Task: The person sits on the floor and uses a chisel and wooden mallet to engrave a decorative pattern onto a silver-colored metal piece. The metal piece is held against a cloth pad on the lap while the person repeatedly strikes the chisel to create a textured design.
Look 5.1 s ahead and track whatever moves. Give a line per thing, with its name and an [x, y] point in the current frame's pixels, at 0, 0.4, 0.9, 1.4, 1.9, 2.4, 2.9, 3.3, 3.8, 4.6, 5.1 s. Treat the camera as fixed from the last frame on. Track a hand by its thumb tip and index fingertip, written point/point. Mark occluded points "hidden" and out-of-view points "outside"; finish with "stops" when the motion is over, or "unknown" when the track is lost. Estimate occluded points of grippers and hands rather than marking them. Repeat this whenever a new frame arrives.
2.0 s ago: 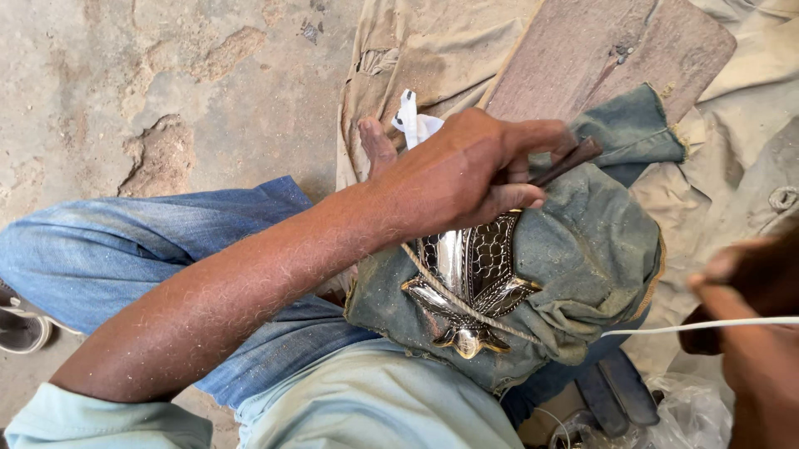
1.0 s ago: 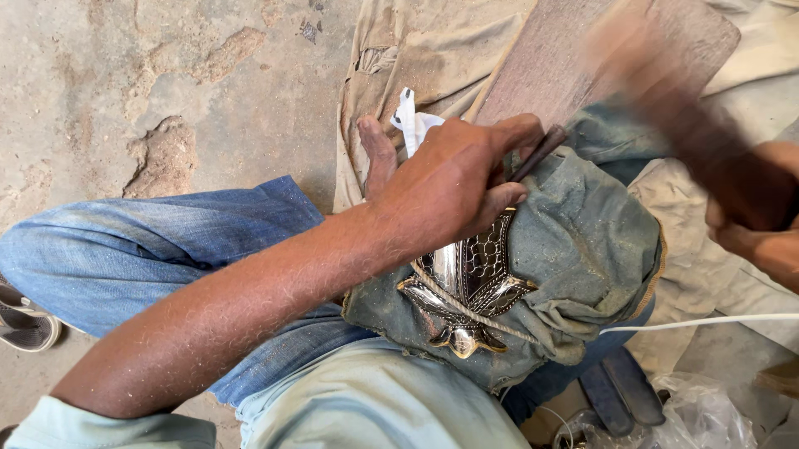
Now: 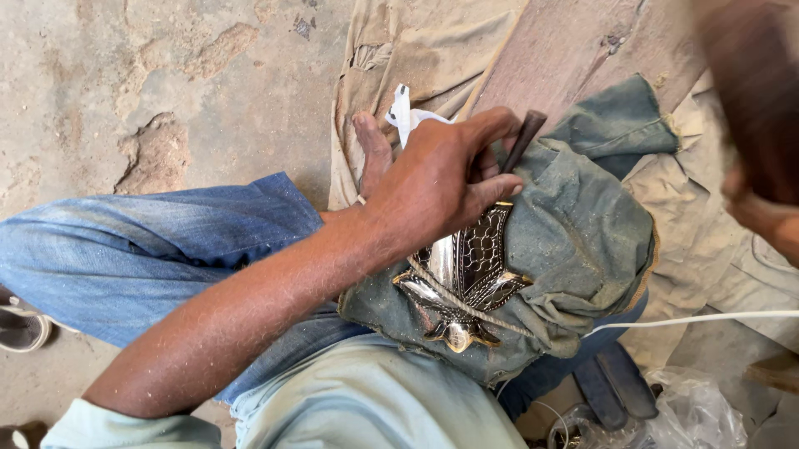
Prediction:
dark steel chisel: [519, 143] [533, 156] [456, 201] [451, 219] [445, 222] [483, 221] [523, 241] [454, 218] [453, 225] [445, 231] [490, 221]
wooden mallet stick: [755, 94] [675, 152] [669, 255] [759, 279] [664, 60] [643, 148] [725, 182] [757, 134] [579, 159] [565, 124] [640, 170]
left hand: [517, 189]/[499, 154] [530, 189]/[531, 140] [464, 237]/[462, 183] [464, 247]/[451, 208] [465, 247]/[447, 211] [482, 254]/[484, 206] [506, 265]/[536, 218] [472, 245]/[459, 208] [467, 249]/[451, 218] [468, 247]/[446, 225] [494, 251]/[490, 203]
right hand: [706, 186]/[709, 177] [715, 232]/[726, 212] [607, 301]/[624, 282] [703, 261]/[747, 235] [689, 156]/[672, 124] [704, 208]/[697, 187] [653, 248]/[660, 225] [704, 206]/[724, 195] [679, 145]/[649, 111] [679, 144]/[640, 109] [717, 215]/[701, 195]

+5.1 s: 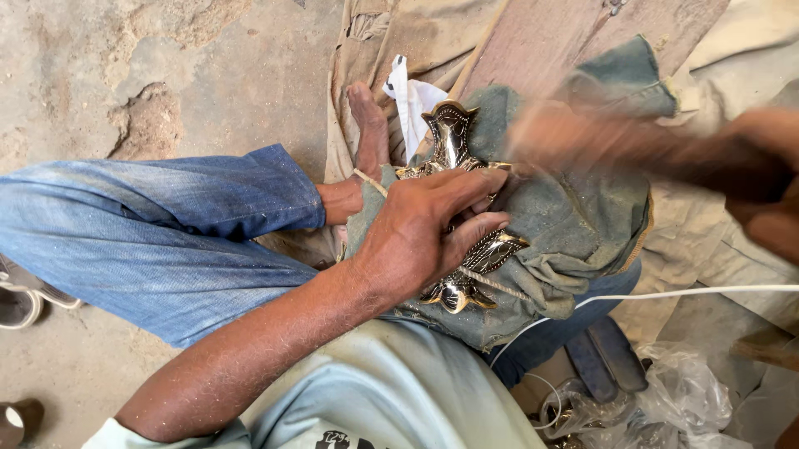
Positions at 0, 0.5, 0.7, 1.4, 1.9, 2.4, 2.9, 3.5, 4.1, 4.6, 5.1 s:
dark steel chisel: [502, 196] [552, 219] [561, 238] [573, 272] [538, 199] [492, 187] [526, 199] [579, 238] [587, 214] [436, 124] [471, 119]
wooden mallet stick: [649, 150] [646, 218] [672, 243] [644, 269] [748, 243] [697, 92] [682, 144] [722, 278] [710, 289] [727, 397] [591, 344]
engraved silver metal piece: [457, 212] [457, 212] [457, 212] [457, 212] [457, 212] [457, 212] [457, 212] [457, 212] [457, 212] [457, 212] [476, 221]
left hand: [505, 227]/[502, 177] [529, 249]/[567, 203] [527, 264]/[579, 230] [523, 274]/[560, 265] [539, 236]/[557, 183] [502, 219]/[488, 178] [522, 226]/[535, 183] [545, 256]/[608, 225] [561, 247]/[613, 219] [458, 146]/[457, 126] [528, 121]/[502, 104]
right hand: [726, 196]/[712, 175] [661, 247]/[669, 235] [638, 267]/[648, 252] [634, 260]/[652, 265] [664, 257]/[695, 250] [732, 186]/[738, 159] [700, 217]/[706, 196] [627, 292]/[646, 279] [617, 295]/[641, 288] [599, 383]/[624, 377] [529, 367]/[560, 333]

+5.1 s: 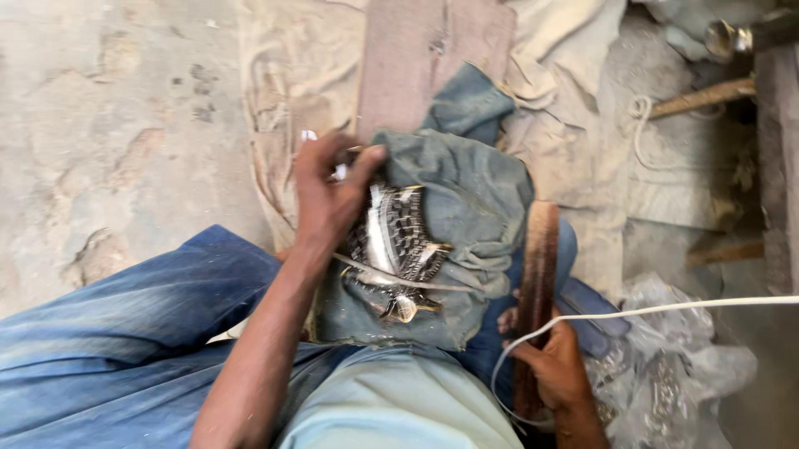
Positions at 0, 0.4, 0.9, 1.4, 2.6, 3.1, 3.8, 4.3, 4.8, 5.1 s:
dark steel chisel: [341, 165] [420, 136] [406, 148] [357, 123] [398, 149] [403, 150] [437, 142] [476, 179] [423, 128] [430, 135]
wooden mallet stick: [537, 299] [574, 310] [566, 296] [564, 290] [493, 45] [524, 87] [678, 128] [625, 183] [639, 195] [654, 164]
engraved silver metal piece: [388, 237] [402, 223] [397, 221] [396, 205] stops
left hand: [380, 151]/[359, 147] [456, 148]/[447, 132] [449, 141]/[446, 114] [365, 133]/[376, 111] [421, 167]/[393, 166] [421, 166]/[398, 148] [438, 177]/[439, 123] [452, 205]/[485, 160] [427, 163]/[422, 100] [425, 172]/[426, 111]
right hand: [500, 343]/[511, 302] [533, 331]/[548, 307] [535, 302]/[547, 290] [531, 301]/[540, 289] [595, 50]/[560, 16] [619, 95]/[602, 68] [625, 155]/[638, 128] [551, 236]/[564, 215] [592, 218]/[625, 191] [609, 180]/[634, 136]

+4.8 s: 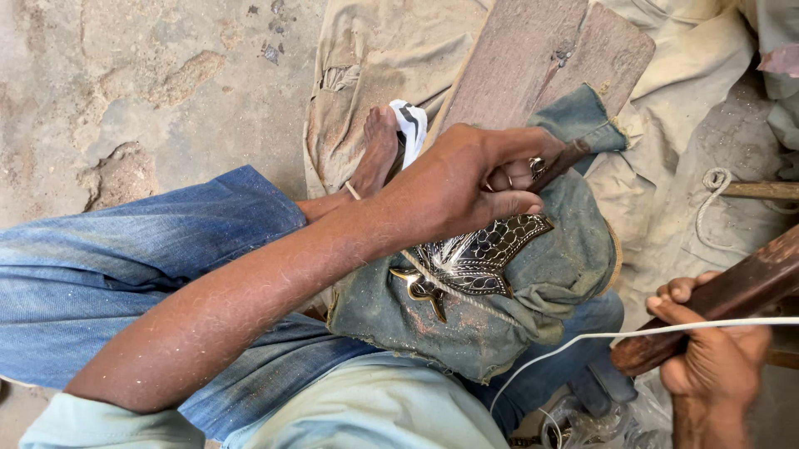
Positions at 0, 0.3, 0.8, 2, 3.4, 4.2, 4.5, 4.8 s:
dark steel chisel: [554, 168] [558, 178] [559, 177] [544, 186] [507, 178] [452, 188] [452, 201] [449, 204]
wooden mallet stick: [722, 299] [755, 276] [760, 154] [769, 170] [745, 103] [580, 94] [644, 36] [561, 60]
left hand: [543, 207]/[567, 137] [533, 213]/[567, 151] [537, 213]/[560, 154] [527, 223]/[556, 161] [503, 215]/[506, 164] [474, 210]/[448, 193] [474, 216]/[446, 206] [471, 216]/[442, 217]
right hand: [657, 302]/[707, 289] [693, 271]/[745, 240] [714, 254]/[717, 247] [725, 286]/[724, 269] [709, 219]/[704, 168] [671, 112]/[623, 66] [672, 107]/[618, 67] [682, 104]/[624, 65]

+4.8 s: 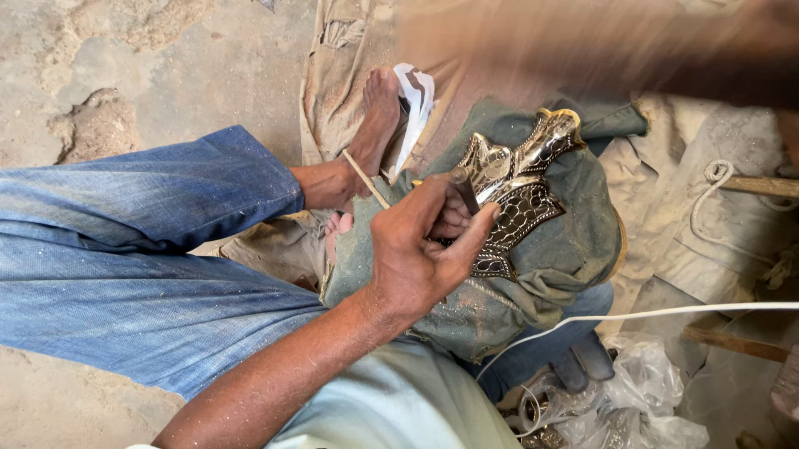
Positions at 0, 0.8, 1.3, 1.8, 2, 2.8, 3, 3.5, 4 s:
dark steel chisel: [467, 197] [465, 210] [464, 211] [443, 221] [349, 145] [590, 218] [597, 218] [558, 195] [569, 168]
wooden mallet stick: [599, 50] [568, 123] [580, 100] [627, 83] [790, 184] [738, 287] [773, 248] [763, 207] [716, 190]
left hand: [490, 212]/[458, 210] [491, 216]/[465, 207] [494, 217]/[472, 192] [476, 214]/[451, 196] [390, 172]/[370, 160] [561, 241]/[606, 192] [566, 241]/[618, 194] [553, 230]/[568, 177] [555, 216]/[582, 159]
right hand: [722, 112]/[667, 63] [727, 107]/[664, 60] [746, 106]/[688, 68] [788, 99]/[760, 66] [702, 216]/[722, 192] [657, 291]/[688, 285] [690, 265]/[719, 252] [679, 249]/[683, 240] [703, 251]/[717, 231]

